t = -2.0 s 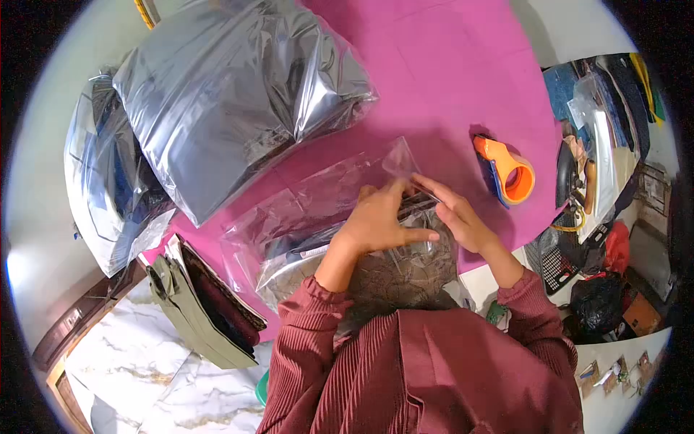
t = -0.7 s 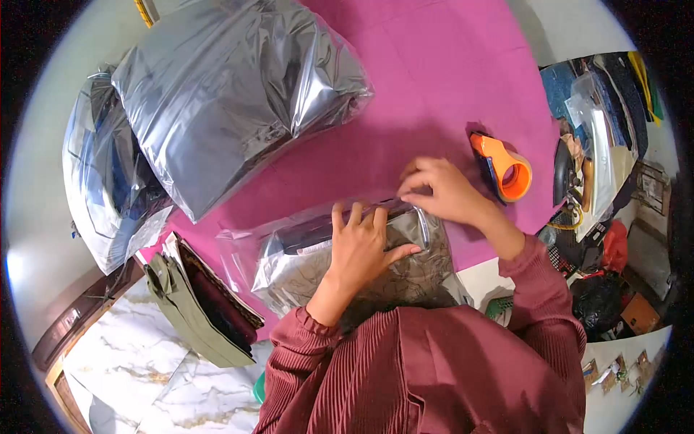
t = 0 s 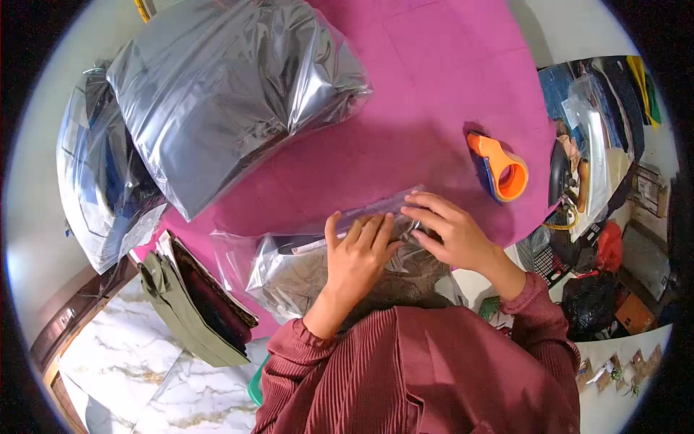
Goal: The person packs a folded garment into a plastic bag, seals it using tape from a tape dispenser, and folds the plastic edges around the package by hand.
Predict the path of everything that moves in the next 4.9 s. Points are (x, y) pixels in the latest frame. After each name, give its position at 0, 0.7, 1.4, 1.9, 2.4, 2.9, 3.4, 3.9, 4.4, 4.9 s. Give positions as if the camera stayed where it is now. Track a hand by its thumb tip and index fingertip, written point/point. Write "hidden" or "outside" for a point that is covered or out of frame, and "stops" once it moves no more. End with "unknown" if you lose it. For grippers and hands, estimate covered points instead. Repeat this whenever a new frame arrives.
clear plastic bag with folded brown patterned clothes: (349, 266) (344, 268) (320, 284) (341, 284) (343, 281) (342, 280) (318, 301) (310, 295) (299, 290) (295, 289)
orange and blue tape dispenser: (499, 168) (494, 166) (412, 249) (412, 261) (432, 314) (510, 266) (486, 147) (480, 155) stops
left hand: (399, 245)/(388, 216) (412, 254)/(403, 219) (410, 268)/(382, 241) (389, 261)/(380, 208) (398, 273)/(398, 214) (411, 291)/(423, 223) (379, 319)/(370, 286) (241, 261)/(217, 256) (246, 263)/(208, 255) (205, 220)/(195, 213)
right hand: (419, 232)/(407, 211) (499, 201)/(497, 173) (426, 260)/(423, 217) (433, 287)/(432, 242) (446, 325)/(444, 282) (487, 216)/(482, 215) (483, 191)/(473, 162) (270, 262)/(269, 250) (254, 244)/(252, 230) (239, 221)/(237, 219)

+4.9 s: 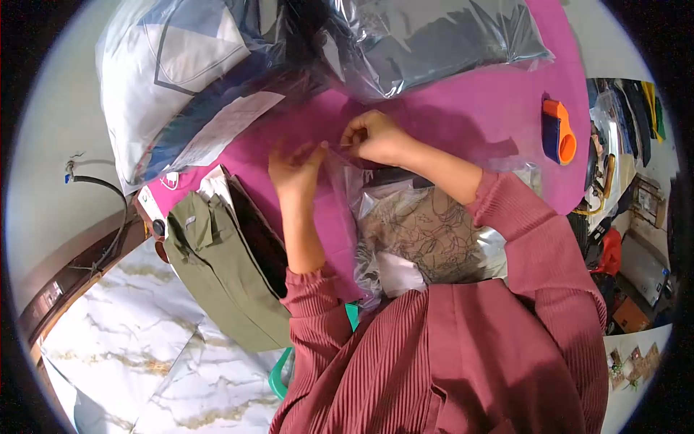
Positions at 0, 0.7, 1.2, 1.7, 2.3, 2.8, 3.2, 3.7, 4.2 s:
clear plastic bag with folded brown patterned clothes: (432, 228) (440, 228) (443, 226) (449, 223) (455, 222) (457, 219) (459, 215) stops
left hand: (308, 143)/(281, 141) (326, 164)/(325, 158) (311, 154)/(305, 156) (326, 205)/(329, 193) (359, 203)/(336, 197) (359, 187)/(349, 183) (338, 197)/(338, 194) (359, 214)/(360, 197) (408, 237)/(383, 193)
right hand: (350, 152)/(344, 151) (350, 154)/(342, 154) (392, 169)/(388, 166) (406, 192)/(403, 185) (390, 207)/(376, 184) (391, 222)/(379, 202) (381, 217)/(379, 185) (386, 220)/(380, 193) (405, 219)/(399, 208)

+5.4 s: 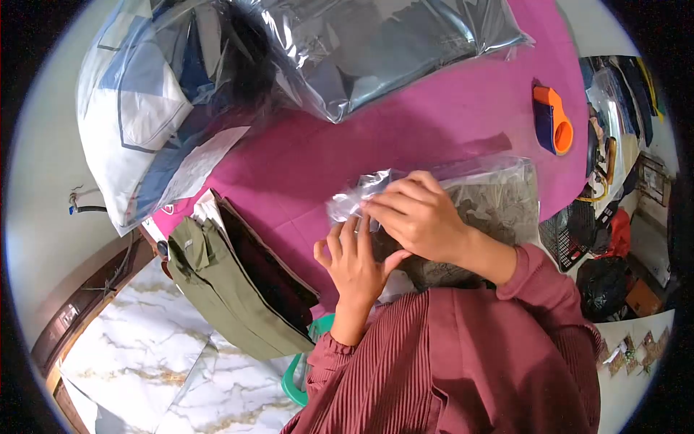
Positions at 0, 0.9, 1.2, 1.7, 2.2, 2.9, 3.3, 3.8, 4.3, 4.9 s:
left hand: (412, 250)/(363, 215) (330, 218)/(307, 203) (328, 212)/(301, 198) (323, 206)/(295, 194) (338, 201)/(311, 188) (329, 208)/(325, 204) (338, 209)/(319, 208) (350, 221)/(338, 205) (359, 220)/(359, 197) (351, 179)/(352, 190)
right hand: (382, 219)/(372, 205) (372, 193)/(366, 171) (368, 177)/(364, 178) (362, 221)/(359, 213) (365, 243)/(369, 224) (339, 185)/(320, 180) (339, 188)/(329, 188) (356, 183)/(340, 184) (409, 182)/(395, 183) (400, 182)/(391, 178)

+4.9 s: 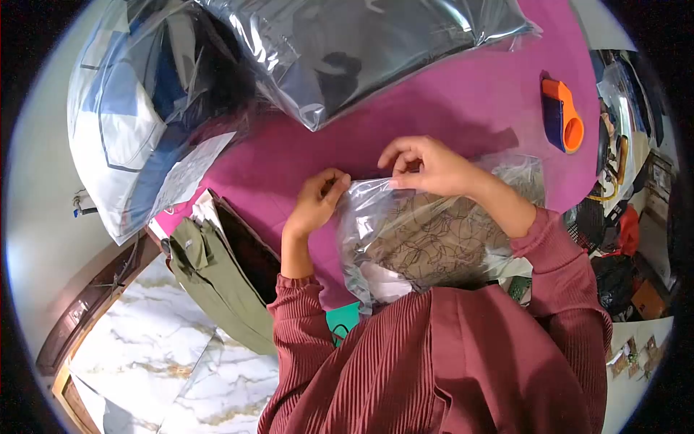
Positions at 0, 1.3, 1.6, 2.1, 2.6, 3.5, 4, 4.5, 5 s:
orange and blue tape dispenser: (562, 116) (562, 116) (562, 116) (562, 116) (562, 116) (486, 165) (432, 179) (442, 189) (515, 172)
left hand: (346, 179)/(348, 189) (361, 178)/(353, 193) (350, 177)/(346, 187) (347, 173)/(343, 177) (367, 198)/(374, 196) (358, 191)/(375, 190) (367, 211)/(378, 189) (371, 219)/(388, 193) (374, 219)/(400, 189)
right hand: (396, 183)/(386, 178) (402, 172)/(413, 179) (403, 181)/(412, 186) (400, 185)/(401, 187) (442, 178)/(436, 163) (520, 196)/(497, 147) (464, 176)/(432, 161) (459, 186)/(427, 164) (537, 175)/(504, 148)

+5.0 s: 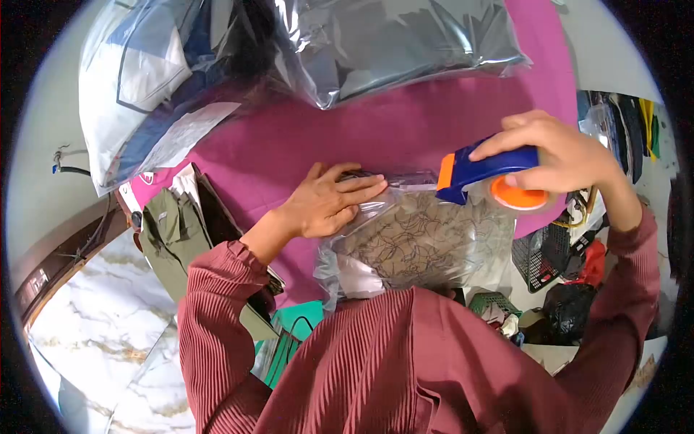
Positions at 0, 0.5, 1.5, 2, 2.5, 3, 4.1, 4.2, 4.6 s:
clear plastic bag with folded brown patterned clothes: (418, 237) (422, 240) (415, 233) (414, 199) (430, 208) (421, 207) (462, 223) (456, 221) (467, 219)
orange and blue tape dispenser: (493, 174) (536, 184) (545, 133) stops
left hand: (353, 211)/(381, 186) (350, 210)/(381, 185) (341, 289)/(325, 272) (360, 277)/(325, 266) (374, 275)/(323, 279) (369, 267)/(359, 271) (455, 128)/(420, 114) (441, 123)/(407, 109) (369, 167)/(334, 160)
right hand: (512, 178)/(485, 155) (506, 188)/(518, 173) (492, 264)/(495, 239) (500, 227)/(501, 206) (502, 245)/(515, 218) (494, 243)/(482, 231) (496, 273)/(489, 263) (496, 260)/(491, 255) (535, 204)/(537, 189)

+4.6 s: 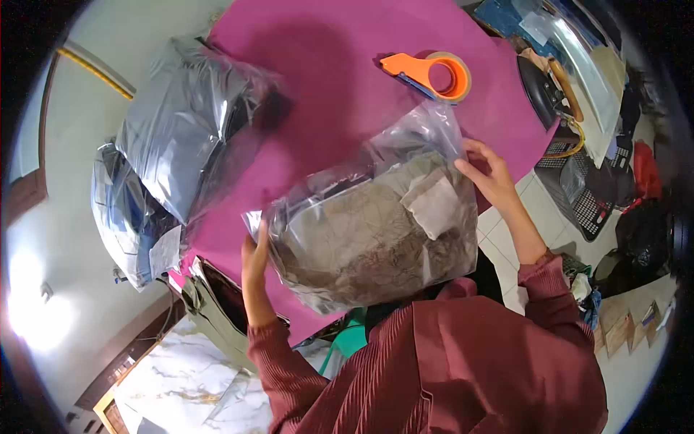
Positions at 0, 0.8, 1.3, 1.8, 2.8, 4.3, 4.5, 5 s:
clear plastic bag with folded brown patterned clothes: (369, 226) (358, 246) (368, 232) (364, 231) (356, 234) (359, 249) (363, 245) (367, 244)
left hand: (265, 225)/(256, 225) (262, 265)/(243, 267) (427, 209)/(415, 179) (436, 204)/(412, 176) (435, 201)/(395, 177) (440, 219)/(413, 188) (446, 221)/(418, 185) (450, 208)/(414, 178)
right hand: (457, 164)/(460, 143) (431, 199)/(433, 184) (431, 175)/(428, 166) (423, 174)/(422, 162) (432, 138)/(429, 139) (437, 172)/(423, 153) (461, 172)/(468, 137) (440, 174)/(437, 155)

